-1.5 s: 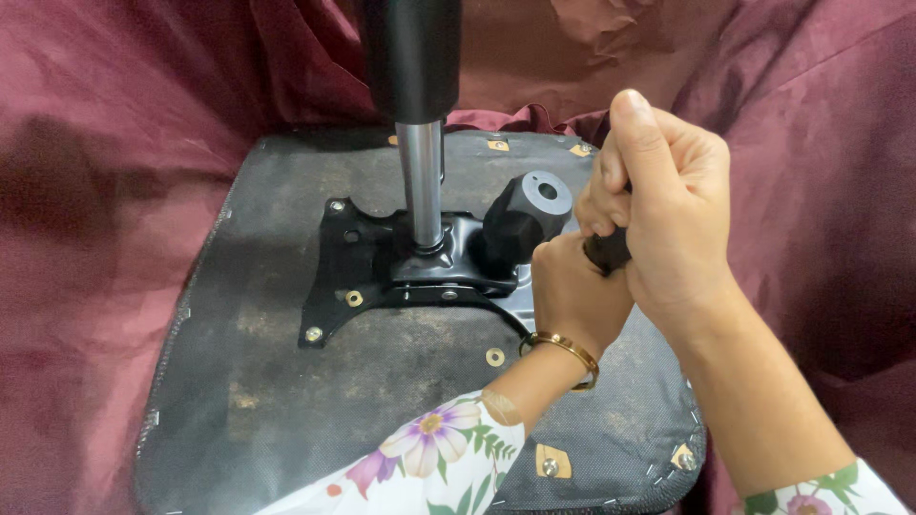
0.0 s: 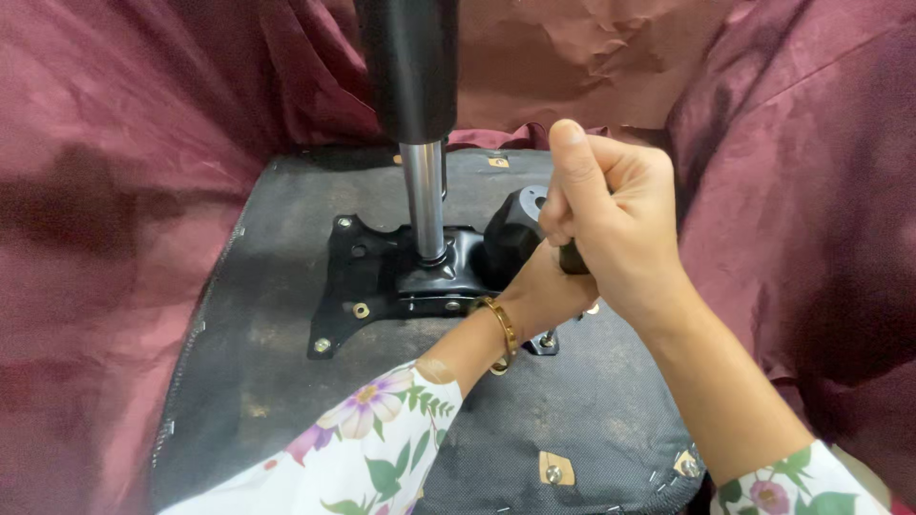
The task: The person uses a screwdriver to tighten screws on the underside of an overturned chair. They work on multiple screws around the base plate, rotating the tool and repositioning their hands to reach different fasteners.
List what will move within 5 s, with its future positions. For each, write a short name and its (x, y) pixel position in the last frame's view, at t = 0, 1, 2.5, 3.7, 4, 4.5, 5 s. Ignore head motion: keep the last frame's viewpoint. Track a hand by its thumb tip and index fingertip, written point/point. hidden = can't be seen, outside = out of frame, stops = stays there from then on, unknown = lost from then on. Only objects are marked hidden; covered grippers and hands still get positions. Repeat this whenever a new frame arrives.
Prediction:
black-handled screwdriver: (574, 257) (589, 263) (584, 273) (585, 257) (603, 255) (584, 247) (609, 261)
left hand: (619, 271)/(609, 271) (616, 261)/(597, 280) (613, 263)/(595, 274) (603, 240)/(597, 229) (649, 272)/(630, 269) (636, 233)/(609, 218) (633, 269)/(619, 250)
right hand: (567, 135)/(562, 215) (591, 140)/(552, 167) (575, 161)/(586, 220) (552, 112)/(563, 207) (576, 133)/(618, 216) (583, 126)/(569, 199) (614, 138)/(602, 203)

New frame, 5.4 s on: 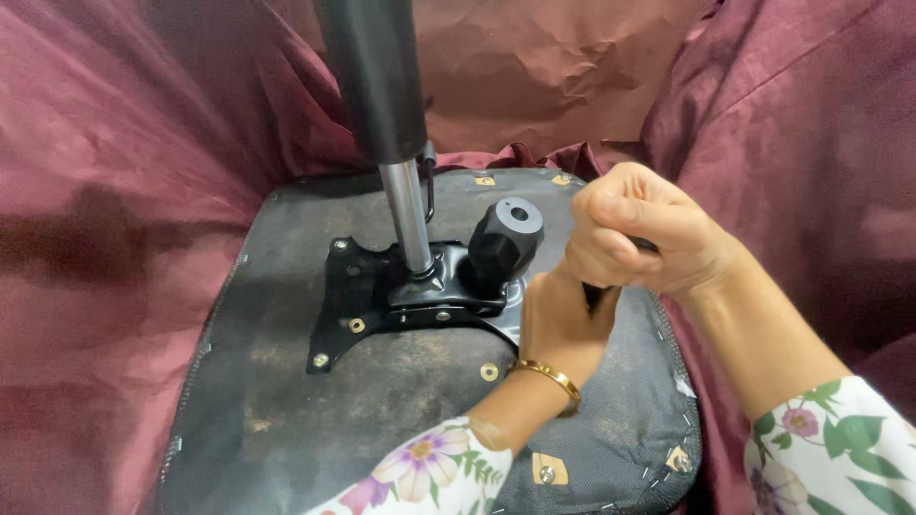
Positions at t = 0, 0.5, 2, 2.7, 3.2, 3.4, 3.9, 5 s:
black-handled screwdriver: (595, 293) (558, 263) (555, 274) (562, 261) (582, 239) (574, 240) (559, 245) (626, 245)
left hand: (625, 275)/(601, 272) (586, 264)/(539, 232) (579, 295)/(565, 263) (589, 297)/(560, 259) (586, 282)/(554, 255) (590, 291)/(547, 257) (569, 294)/(550, 239) (490, 344)/(489, 307)
right hand: (606, 196)/(638, 251) (560, 149)/(537, 198) (540, 149)/(562, 235) (564, 143)/(542, 198) (628, 148)/(614, 142) (602, 151)/(587, 148) (563, 199)/(549, 202) (704, 185)/(674, 191)

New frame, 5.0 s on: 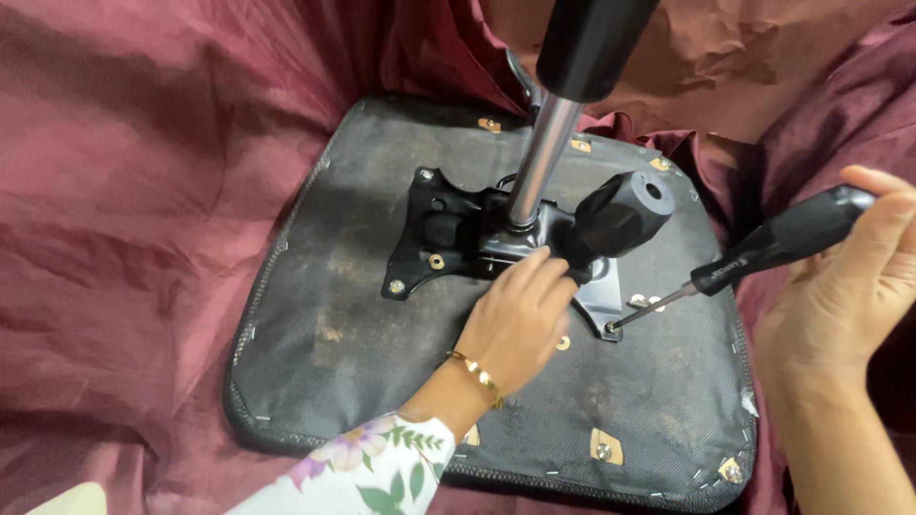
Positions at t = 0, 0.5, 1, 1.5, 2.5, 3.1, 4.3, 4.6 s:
black-handled screwdriver: (759, 252) (740, 244) (711, 247) (710, 250) (741, 251) (747, 250) (759, 251) (762, 246)
left hand: (571, 318)/(578, 281) (582, 372)/(587, 304) (581, 369)/(585, 304) (622, 320)/(606, 264) (759, 292)/(734, 212) (760, 285)/(760, 202) (782, 282)/(779, 211) (779, 279)/(779, 197)
right hand: (891, 209)/(843, 207) (854, 201)/(814, 194) (791, 175)/(769, 172) (758, 196)/(768, 194) (749, 217)/(805, 192) (772, 249)/(796, 211) (792, 245)/(806, 215) (792, 243)/(796, 211)

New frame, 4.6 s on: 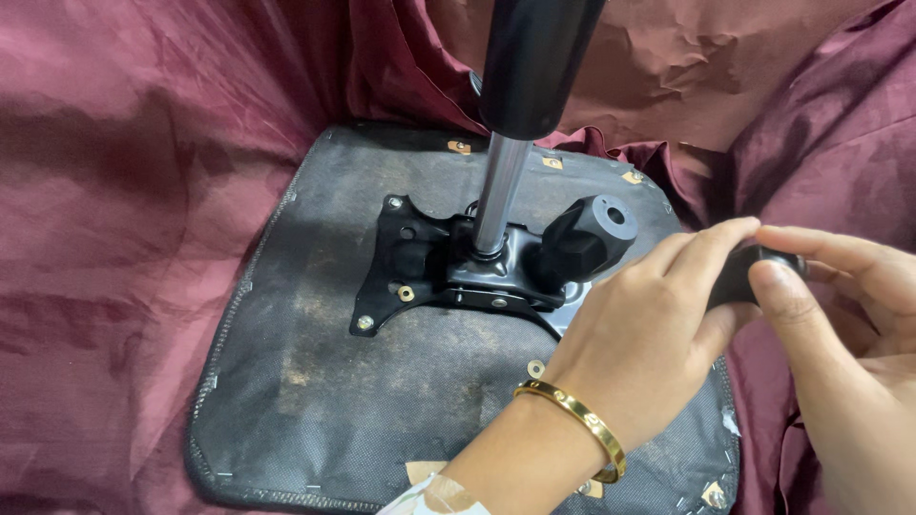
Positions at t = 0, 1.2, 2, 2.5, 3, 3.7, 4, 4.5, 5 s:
left hand: (751, 316)/(746, 229) (749, 310)/(753, 235) (742, 314)/(766, 229) (740, 308)/(745, 230) (743, 311)/(741, 226) (750, 317)/(742, 231) (755, 302)/(745, 216) (743, 298)/(721, 228) (741, 317)/(728, 236)
right hand: (764, 275)/(767, 240) (778, 278)/(790, 243) (766, 272)/(799, 240) (757, 270)/(779, 235) (768, 266)/(778, 230) (767, 277)/(798, 241) (772, 269)/(786, 235) (750, 281)/(766, 232) (763, 277)/(763, 244)

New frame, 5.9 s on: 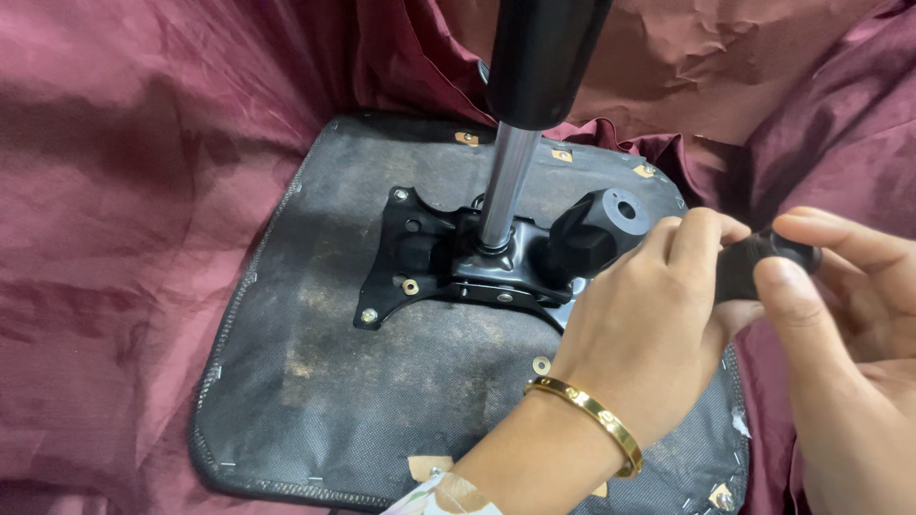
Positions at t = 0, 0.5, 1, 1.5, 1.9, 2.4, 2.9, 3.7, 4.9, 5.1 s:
black-handled screwdriver: (737, 272) (746, 273) (738, 276) (735, 291) (739, 272) (747, 275) (733, 288) (738, 277) (739, 281) (735, 284)
left hand: (756, 309)/(734, 233) (753, 316)/(743, 222) (749, 326)/(745, 221) (760, 324)/(741, 251) (753, 304)/(749, 223) (751, 312)/(749, 238) (751, 328)/(728, 241) (751, 331)/(735, 231) (740, 319)/(739, 244) (737, 319)/(740, 238)
right hand: (775, 270)/(798, 228) (785, 273)/(800, 241) (760, 274)/(773, 230) (769, 281)/(787, 257) (778, 272)/(781, 232) (770, 276)/(781, 221) (751, 278)/(756, 232) (747, 282)/(759, 225) (767, 290)/(793, 232) (769, 286)/(783, 234)

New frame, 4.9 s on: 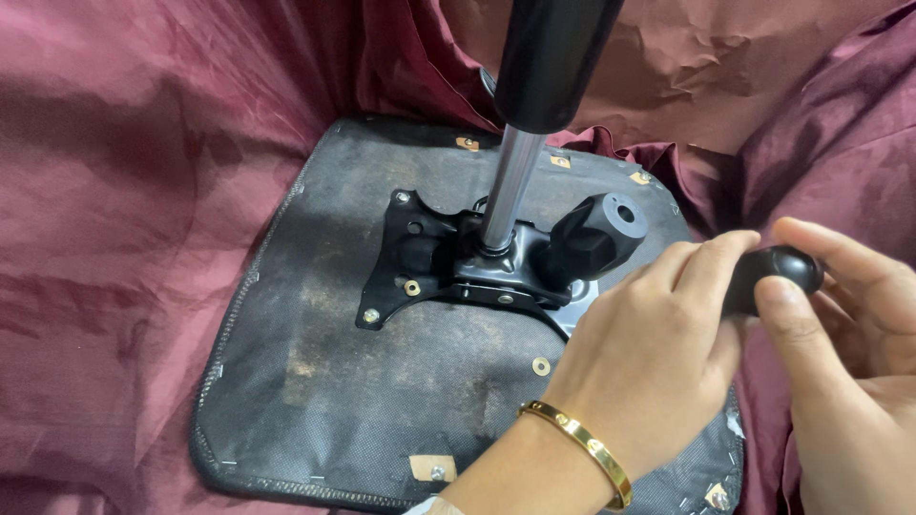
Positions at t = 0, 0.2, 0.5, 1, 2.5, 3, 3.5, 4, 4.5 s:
left hand: (745, 321)/(745, 247) (742, 322)/(747, 242) (760, 335)/(745, 232) (756, 340)/(738, 236) (740, 323)/(753, 241) (738, 318)/(754, 233) (756, 330)/(754, 235) (755, 332)/(753, 236) (744, 332)/(748, 246)
right hand: (771, 294)/(797, 237) (774, 290)/(788, 238) (800, 282)/(781, 243) (773, 286)/(775, 248) (773, 297)/(801, 257) (791, 289)/(806, 244) (796, 280)/(790, 251) (771, 293)/(787, 260) (758, 303)/(785, 267)

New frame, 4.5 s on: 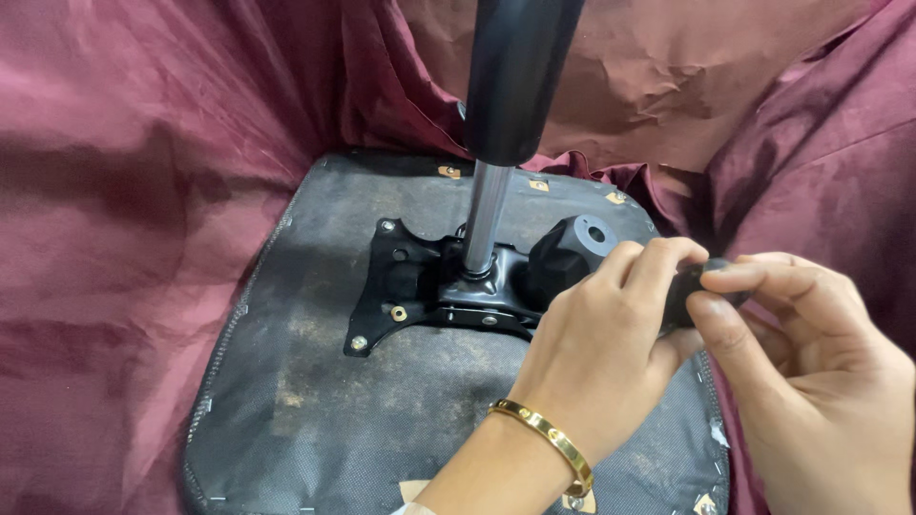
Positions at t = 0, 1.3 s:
black-handled screwdriver: (683, 296) (637, 263)
left hand: (699, 333)/(694, 254) (655, 243)/(629, 194)
right hand: (708, 305)/(729, 271) (653, 207)/(682, 202)

